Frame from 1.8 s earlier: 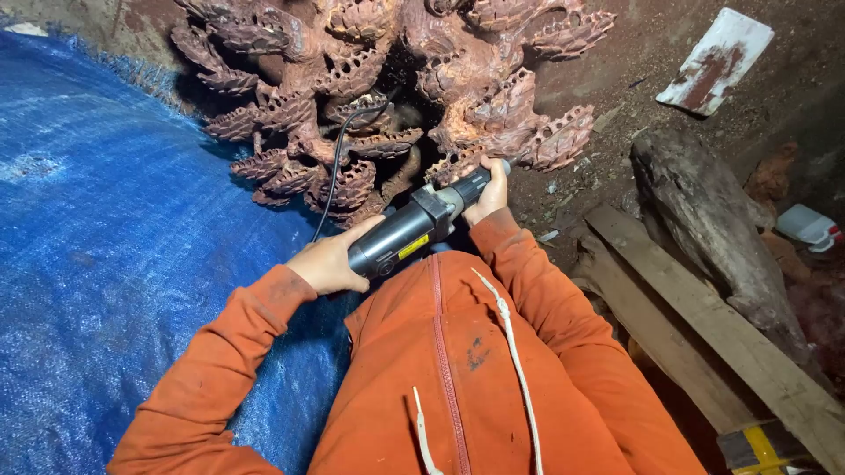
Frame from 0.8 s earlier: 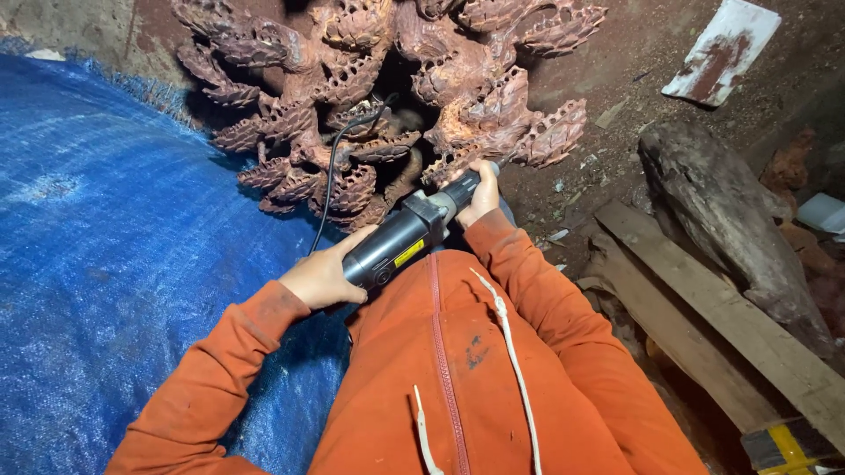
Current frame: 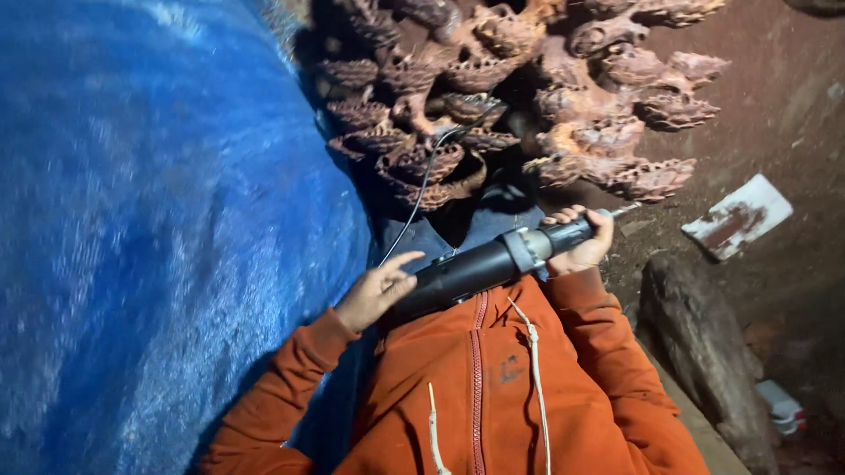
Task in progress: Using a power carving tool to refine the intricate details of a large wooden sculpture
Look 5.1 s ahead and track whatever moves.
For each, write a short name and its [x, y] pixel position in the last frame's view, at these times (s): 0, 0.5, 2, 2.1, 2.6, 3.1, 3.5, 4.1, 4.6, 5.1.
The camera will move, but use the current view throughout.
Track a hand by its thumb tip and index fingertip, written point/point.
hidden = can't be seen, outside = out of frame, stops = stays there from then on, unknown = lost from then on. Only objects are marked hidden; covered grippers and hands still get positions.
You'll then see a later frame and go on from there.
black corded rotary carving tool: [499, 261] [482, 267] [460, 244] [460, 237] [502, 197] [521, 170] [528, 141] [548, 130] [532, 133] [533, 134]
left hand: [410, 280]/[420, 254] [249, 291]/[241, 279] [371, 189]/[371, 169] [383, 201]/[394, 183] [453, 255]/[471, 187] [459, 209]/[495, 146] [460, 137]/[515, 104] [490, 99]/[541, 85] [466, 120]/[518, 93] [460, 124]/[515, 96]
right hand: [594, 211]/[583, 210] [586, 231]/[577, 230] [574, 239]/[566, 231] [575, 230]/[566, 225] [575, 159]/[566, 161] [595, 155]/[583, 153] [594, 156]/[583, 154] [600, 160]/[587, 161] [598, 150]/[586, 153] [603, 150]/[594, 151]

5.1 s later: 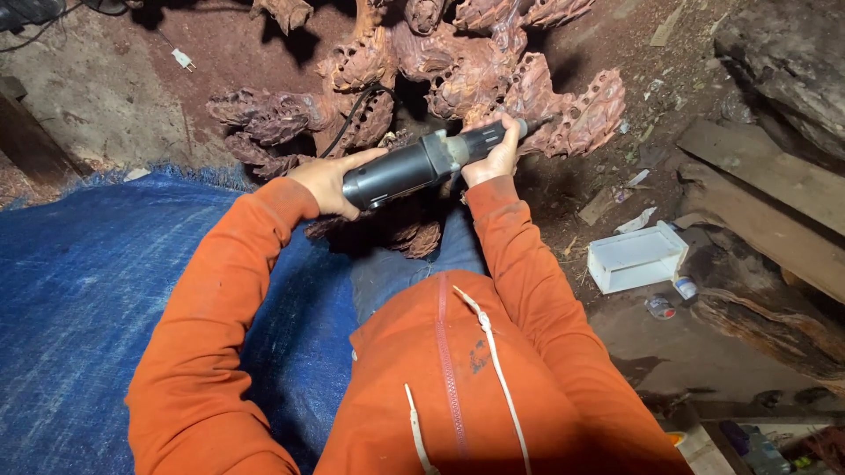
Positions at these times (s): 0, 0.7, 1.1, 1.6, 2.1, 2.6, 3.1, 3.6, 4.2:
black corded rotary carving tool: [429, 160] [435, 152] [428, 160] [433, 158] [436, 148] [427, 190] [460, 230] stops
left hand: [361, 219]/[385, 153] [365, 206]/[392, 143] [365, 219]/[387, 153] [364, 216]/[389, 152] [363, 203]/[393, 138] [376, 270]/[383, 197] [429, 307]/[424, 240] [425, 303]/[422, 237] [422, 306]/[420, 239]
right hand: [504, 108]/[499, 113] [512, 106]/[508, 106] [501, 106]/[497, 113] [505, 107]/[501, 112] [508, 104]/[502, 111] [485, 122]/[482, 126] [505, 148]/[515, 154] [505, 152]/[517, 156] [506, 158]/[518, 165]

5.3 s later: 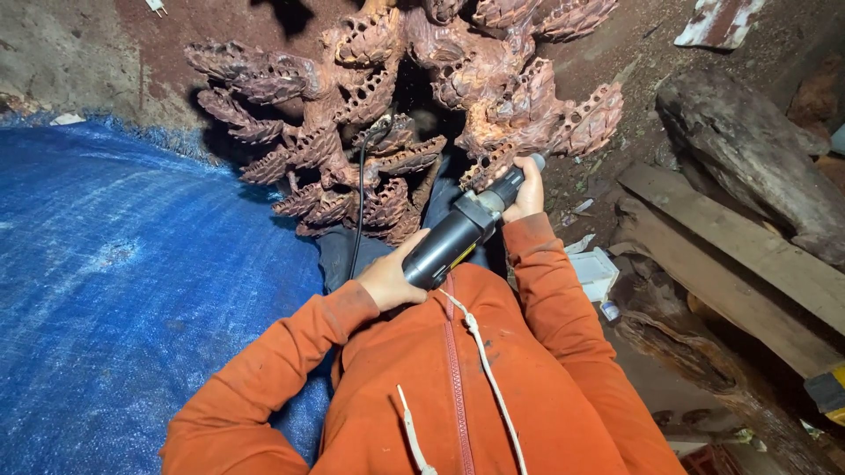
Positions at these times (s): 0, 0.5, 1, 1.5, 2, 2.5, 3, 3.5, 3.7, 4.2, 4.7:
black corded rotary carving tool: [469, 223] [470, 220] [403, 216] [389, 172] [390, 176] [390, 172] [388, 172] [385, 174] [384, 177] [386, 172] [388, 170]
left hand: [436, 297]/[434, 229] [444, 300]/[438, 232] [360, 294]/[360, 221] [326, 227]/[349, 161] [328, 238]/[346, 172] [331, 234]/[348, 167] [332, 237]/[347, 171] [328, 238]/[342, 170] [335, 247]/[344, 180] [330, 243]/[345, 173] [333, 237]/[347, 168]
right hand: [514, 157]/[513, 160] [509, 156]/[515, 157] [456, 149]/[452, 155] [448, 125]/[443, 129] [445, 129]/[441, 131] [446, 128]/[440, 124] [439, 125]/[435, 127] [438, 125]/[431, 125] [431, 125]/[426, 127] [436, 126]/[429, 122] [437, 125]/[427, 120]

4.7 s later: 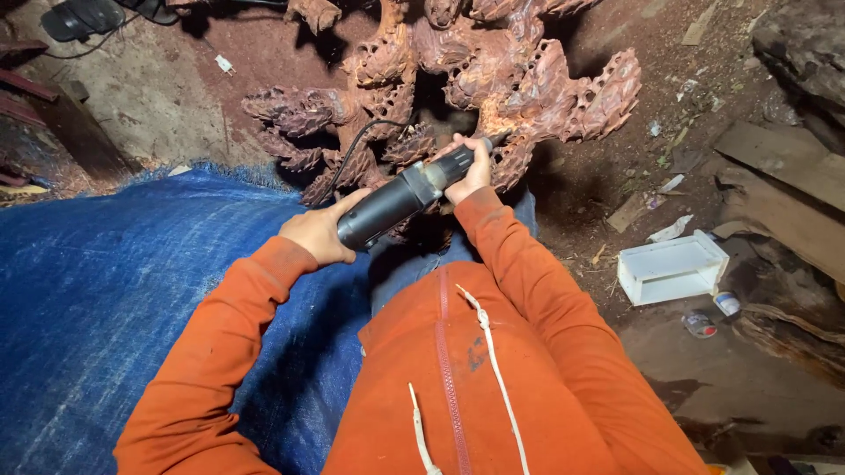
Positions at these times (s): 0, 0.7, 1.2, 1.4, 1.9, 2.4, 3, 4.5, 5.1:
black corded rotary carving tool: [413, 189] [412, 209] [413, 212] [413, 218] [416, 203] [418, 210] [421, 207] [424, 201] [425, 210]
left hand: [357, 258]/[368, 192] [370, 287]/[368, 220] [377, 293]/[371, 226] [388, 297]/[375, 235] [377, 283]/[374, 215] [391, 289]/[380, 227] [391, 288]/[381, 226] [404, 282]/[388, 221] [420, 289]/[401, 229]
right hand: [465, 137]/[457, 133] [451, 149]/[443, 146] [450, 149]/[442, 147] [441, 150]/[434, 151] [455, 141]/[446, 139] [450, 144]/[443, 144] [452, 143]/[447, 145] stops

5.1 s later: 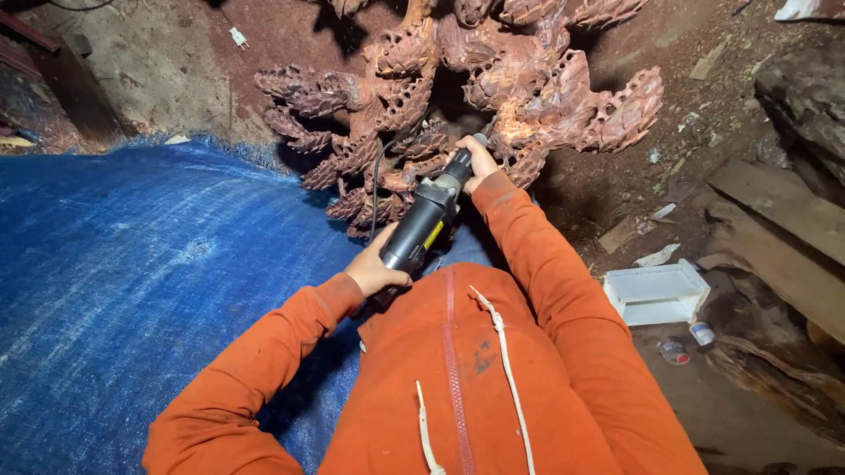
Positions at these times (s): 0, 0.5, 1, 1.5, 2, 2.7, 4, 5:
black corded rotary carving tool: [432, 206] [436, 202] [455, 161] [448, 171] [446, 163] [443, 172] [445, 175] [451, 171]
left hand: [424, 283]/[408, 223] [424, 278]/[409, 217] [423, 240]/[416, 178] [421, 252]/[414, 189] [408, 237]/[409, 173] [414, 247]/[409, 186] [423, 251]/[415, 190] [432, 247]/[420, 189]
right hand: [459, 139]/[459, 147] [464, 135]/[466, 142] [498, 91]/[497, 102] [486, 106]/[487, 115] stops

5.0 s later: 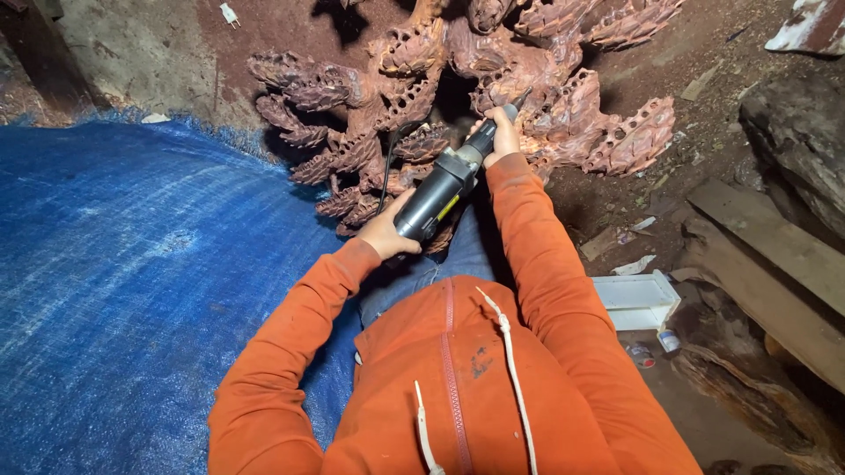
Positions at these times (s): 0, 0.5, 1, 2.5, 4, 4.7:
black corded rotary carving tool: [452, 174] [452, 165] [467, 139] [470, 133] [454, 146] [462, 140]
left hand: [429, 250]/[420, 190] [428, 245]/[416, 184] [417, 220]/[424, 155] [421, 217]/[428, 149] [440, 229]/[426, 165] [420, 226]/[425, 159]
right hand: [488, 109]/[488, 117] [489, 97]/[490, 106] [512, 75]/[511, 76] [513, 69]/[510, 72] [484, 82]/[482, 89] [498, 77]/[498, 77]

